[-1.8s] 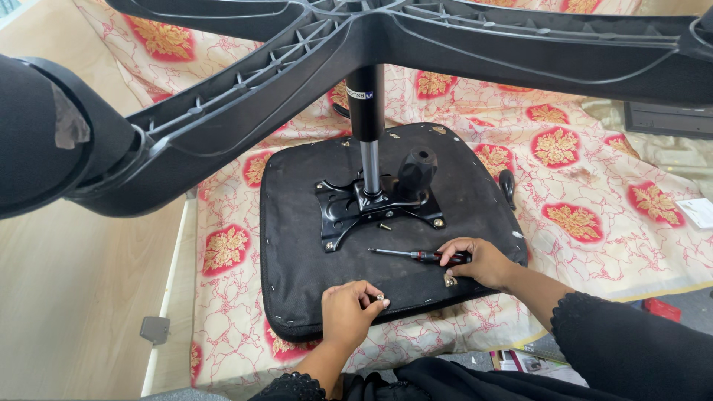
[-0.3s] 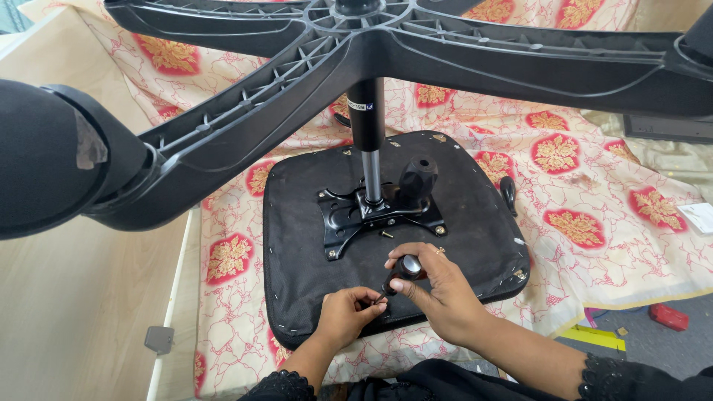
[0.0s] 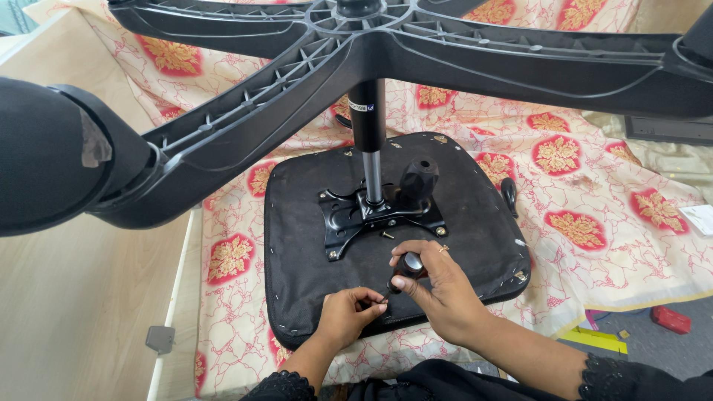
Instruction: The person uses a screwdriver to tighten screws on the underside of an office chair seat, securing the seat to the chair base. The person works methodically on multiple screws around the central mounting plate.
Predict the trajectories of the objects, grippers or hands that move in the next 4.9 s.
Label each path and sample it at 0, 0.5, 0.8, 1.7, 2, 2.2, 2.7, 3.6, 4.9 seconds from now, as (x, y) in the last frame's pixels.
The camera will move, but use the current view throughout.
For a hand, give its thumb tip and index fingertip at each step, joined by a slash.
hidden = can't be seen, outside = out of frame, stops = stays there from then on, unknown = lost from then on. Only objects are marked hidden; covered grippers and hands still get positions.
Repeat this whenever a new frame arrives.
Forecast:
black-handled screwdriver: (404, 273) (407, 272) (409, 271) (404, 271) (405, 285) (399, 271) (387, 278) (380, 265) (389, 267)
right hand: (395, 281)/(396, 256) (397, 281)/(400, 255) (398, 280)/(401, 255) (393, 284)/(393, 256) (389, 299)/(399, 293) (379, 277)/(387, 258) (394, 285)/(383, 278) (363, 278)/(376, 248) (394, 268)/(382, 264)

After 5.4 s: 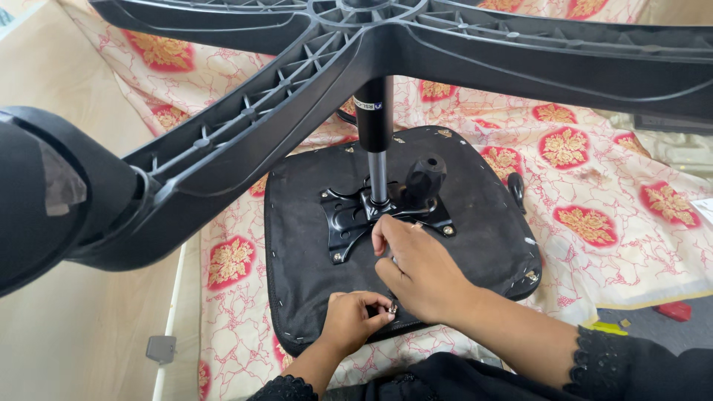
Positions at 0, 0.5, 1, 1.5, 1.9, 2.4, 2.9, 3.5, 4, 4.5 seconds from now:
right hand: (381, 258)/(381, 244) (390, 281)/(379, 271) (384, 256)/(376, 247) (391, 273)/(401, 248) (399, 290)/(392, 274) (386, 275)/(394, 250) (376, 280)/(371, 252) (384, 281)/(383, 254) (397, 280)/(388, 253) (394, 288)/(392, 263)

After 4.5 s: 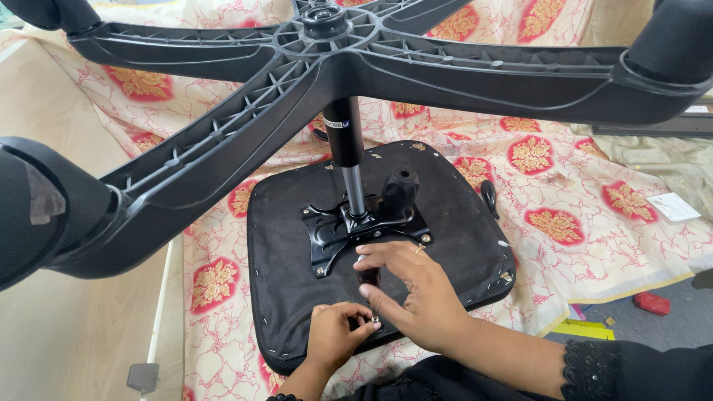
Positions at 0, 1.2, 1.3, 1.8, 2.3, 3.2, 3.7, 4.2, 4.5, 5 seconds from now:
right hand: (369, 293)/(365, 269) (369, 292)/(375, 263) (371, 290)/(378, 267) (366, 288)/(379, 261) (369, 274)/(380, 256) (373, 282)/(370, 260) (377, 277)/(370, 256) (371, 273)/(368, 255) (367, 278)/(381, 259) (379, 270)/(375, 257)

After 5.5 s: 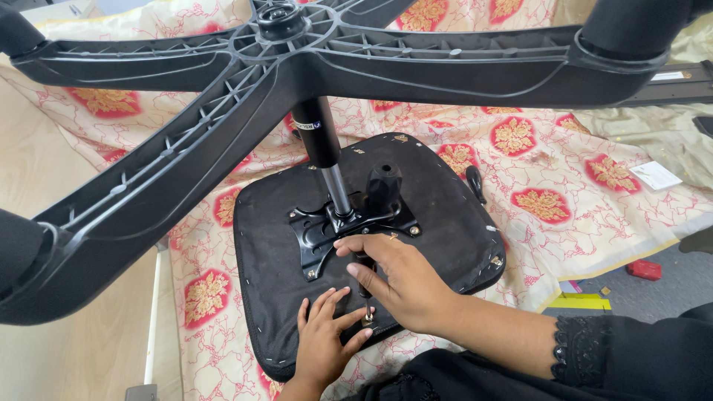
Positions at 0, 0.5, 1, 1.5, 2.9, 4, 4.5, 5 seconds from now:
black-handled screwdriver: (364, 275) (373, 288) hidden hidden (360, 294) hidden (361, 311) hidden
right hand: (354, 268)/(345, 249) (369, 282)/(362, 275) (366, 284)/(359, 263) (372, 289)/(354, 282) (357, 286)/(346, 270) (339, 315)/(329, 297) (359, 305)/(343, 280) (351, 303)/(330, 299)

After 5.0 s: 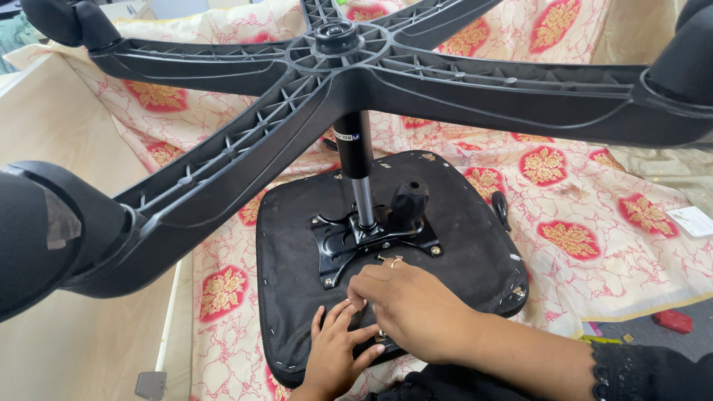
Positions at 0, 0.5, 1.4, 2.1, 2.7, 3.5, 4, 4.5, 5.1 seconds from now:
right hand: (379, 309)/(360, 303) (371, 308)/(377, 283) (362, 300)/(354, 287) (388, 317)/(374, 311) (397, 315)/(380, 295) (386, 301)/(377, 277) (382, 317)/(377, 297) (385, 306)/(377, 283) (383, 316)/(373, 300)

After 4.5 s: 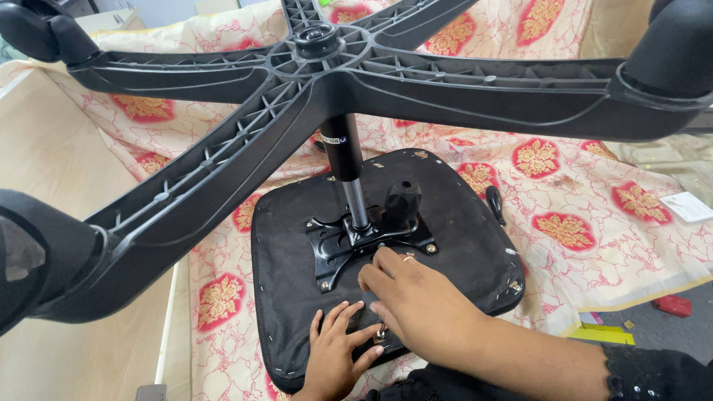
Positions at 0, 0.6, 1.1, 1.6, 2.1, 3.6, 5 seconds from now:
black-handled screwdriver: hidden hidden hidden (379, 306) hidden hidden (409, 286)
left hand: (381, 351)/(381, 326) (380, 352)/(378, 331) (378, 352)/(376, 333) (381, 351)/(379, 332) (381, 351)/(379, 334) (380, 353)/(376, 337) (397, 337)/(395, 331)
right hand: (378, 312)/(368, 289) (375, 322)/(365, 307) (381, 342)/(380, 316) (370, 319)/(374, 299) (365, 309)/(357, 294) (370, 334)/(366, 314) (399, 290)/(404, 274)

